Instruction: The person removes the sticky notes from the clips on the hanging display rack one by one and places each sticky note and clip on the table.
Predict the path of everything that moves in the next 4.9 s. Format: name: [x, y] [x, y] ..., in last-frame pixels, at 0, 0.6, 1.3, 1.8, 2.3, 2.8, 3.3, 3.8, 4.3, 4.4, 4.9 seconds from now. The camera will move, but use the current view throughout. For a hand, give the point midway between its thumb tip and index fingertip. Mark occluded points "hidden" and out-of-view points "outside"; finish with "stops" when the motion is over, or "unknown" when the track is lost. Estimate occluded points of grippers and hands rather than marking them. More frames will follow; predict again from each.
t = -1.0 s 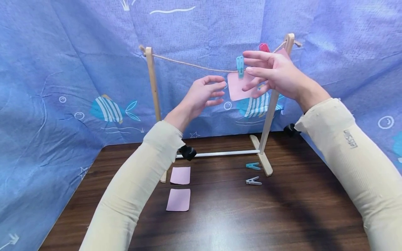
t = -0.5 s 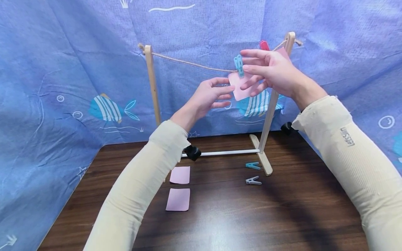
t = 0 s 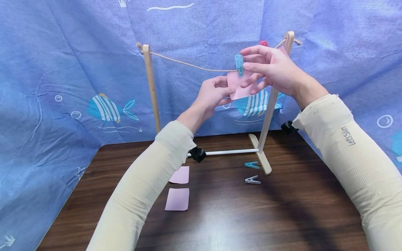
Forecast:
pink sticky note: [239, 85] [236, 86] [234, 84] [232, 84] [232, 84] [233, 84] [234, 82] [235, 83] [233, 84] [231, 85] [223, 91]
light blue clothespin: [239, 65] [243, 68] [245, 72] [245, 72] [245, 72] [246, 71] [245, 68] [248, 65] [252, 61] [254, 60] [254, 73]
left hand: [236, 84] [232, 82] [229, 85] [229, 85] [228, 86] [229, 85] [228, 84] [228, 84] [225, 85] [224, 86] [216, 92]
right hand: [243, 59] [243, 66] [252, 71] [252, 72] [253, 72] [254, 70] [255, 68] [257, 64] [261, 62] [264, 60] [263, 74]

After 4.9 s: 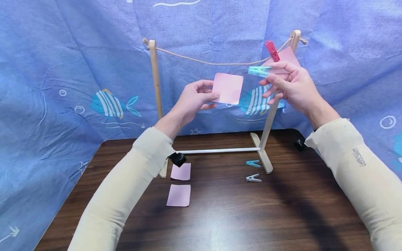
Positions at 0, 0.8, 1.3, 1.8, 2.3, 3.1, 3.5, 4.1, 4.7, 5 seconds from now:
pink sticky note: [227, 89] [217, 112] [212, 129] [202, 139] [197, 150] [199, 165] [202, 170] [202, 172] [203, 176] [203, 176]
light blue clothespin: [259, 71] [246, 111] [239, 125] [236, 142] [234, 154] [233, 163] [234, 164] stops
left hand: [220, 89] [208, 114] [203, 130] [193, 142] [188, 152] [192, 163] [192, 165] [189, 165] stops
right hand: [268, 72] [253, 113] [247, 127] [241, 144] [237, 156] [236, 164] [238, 166] [238, 167] [239, 164] [241, 163]

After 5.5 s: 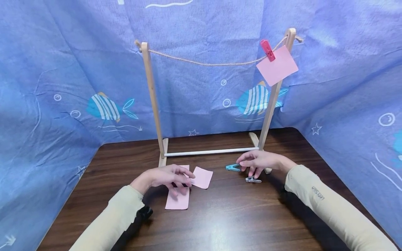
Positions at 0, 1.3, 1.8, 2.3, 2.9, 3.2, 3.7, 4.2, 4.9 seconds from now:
pink sticky note: [277, 66] [277, 66] [277, 66] [275, 66] [275, 66] [272, 66] [270, 67] [266, 64] [262, 68]
left hand: [191, 180] [208, 150] [211, 123] [210, 104] [227, 90] [241, 85] [252, 73] [258, 70] [253, 74]
right hand: [240, 164] [248, 134] [258, 99] [288, 64] [293, 54] [290, 57] [288, 60] [282, 63] [281, 61]

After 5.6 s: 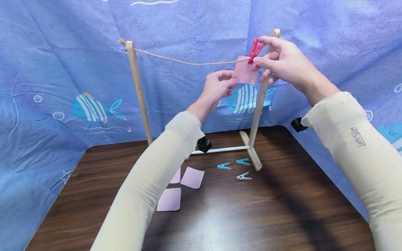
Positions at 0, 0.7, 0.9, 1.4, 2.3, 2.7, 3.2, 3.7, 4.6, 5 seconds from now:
pink sticky note: [246, 70] [247, 72] [247, 72] [248, 72] [247, 71] [247, 71] [245, 71] [240, 71] [229, 81] [217, 95]
red clothespin: [255, 52] [256, 53] [257, 54] [261, 58] [261, 58] [261, 58] [263, 51] [266, 47] [262, 60] [249, 91]
left hand: [239, 76] [238, 78] [240, 77] [242, 78] [243, 81] [242, 81] [238, 82] [232, 82] [220, 91] [206, 104]
right hand: [257, 47] [258, 45] [262, 51] [266, 57] [267, 58] [267, 58] [272, 49] [276, 43] [271, 57] [258, 91]

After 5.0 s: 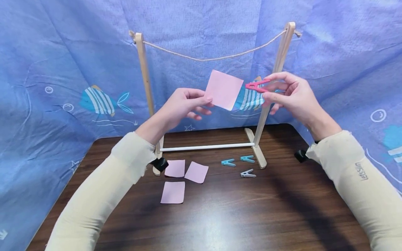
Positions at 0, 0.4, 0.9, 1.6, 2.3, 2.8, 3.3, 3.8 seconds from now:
pink sticky note: [224, 90] [211, 115] [205, 131] [198, 173] [197, 191] [197, 192] [199, 192] [199, 195]
red clothespin: [257, 86] [245, 110] [239, 123] [228, 154] [229, 173] [231, 177] stops
left hand: [213, 99] [200, 122] [195, 134] [191, 171] [191, 185] [192, 185] [193, 183] [192, 190]
right hand: [266, 87] [253, 113] [247, 126] [233, 156] [233, 174] [235, 177] stops

